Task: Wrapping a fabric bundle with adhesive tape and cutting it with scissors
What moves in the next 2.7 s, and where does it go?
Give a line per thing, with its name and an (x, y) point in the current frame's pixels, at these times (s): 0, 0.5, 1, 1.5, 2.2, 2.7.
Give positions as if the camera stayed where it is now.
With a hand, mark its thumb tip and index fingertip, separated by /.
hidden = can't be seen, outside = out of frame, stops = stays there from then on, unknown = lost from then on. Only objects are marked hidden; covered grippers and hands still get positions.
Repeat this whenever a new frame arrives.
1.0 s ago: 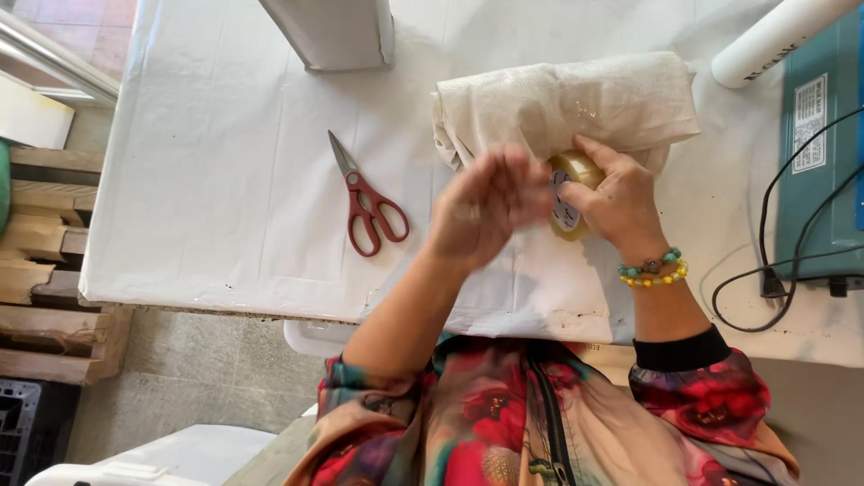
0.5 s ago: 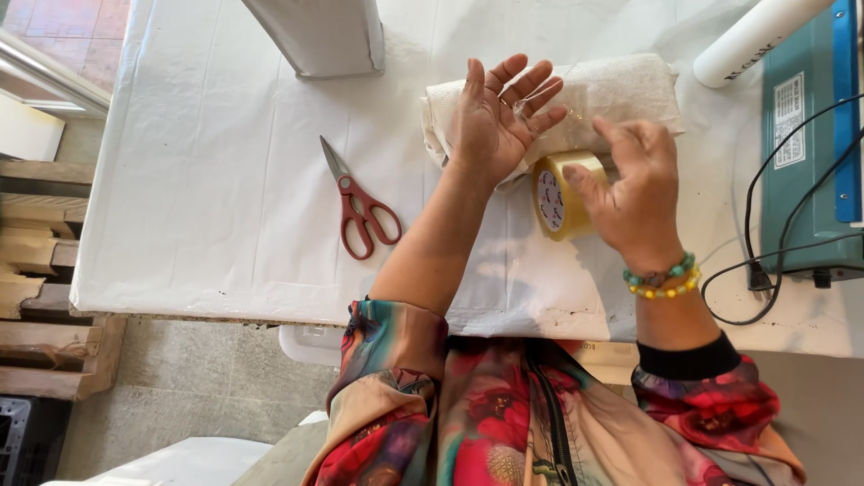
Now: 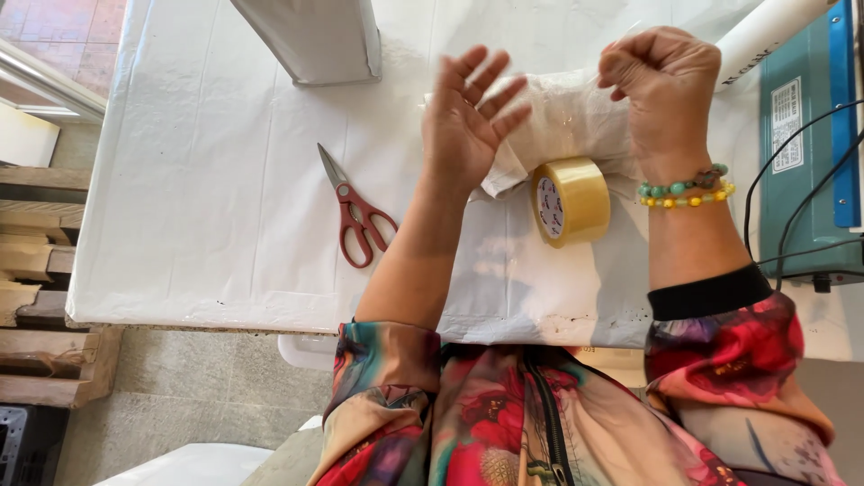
scrap of clear tape: (574, 89) hidden hidden hidden (242, 196) hidden
left hand: (446, 61)/(484, 52) (510, 124)/(516, 101) (441, 121)/(506, 53) (441, 203)/(440, 187) (287, 192)/(281, 179) (377, 188)/(343, 137)
right hand: (592, 44)/(603, 59) (489, 171)/(512, 82) (474, 242)/(486, 101) (443, 193)/(459, 74) (546, 230)/(577, 177) (546, 233)/(582, 172)

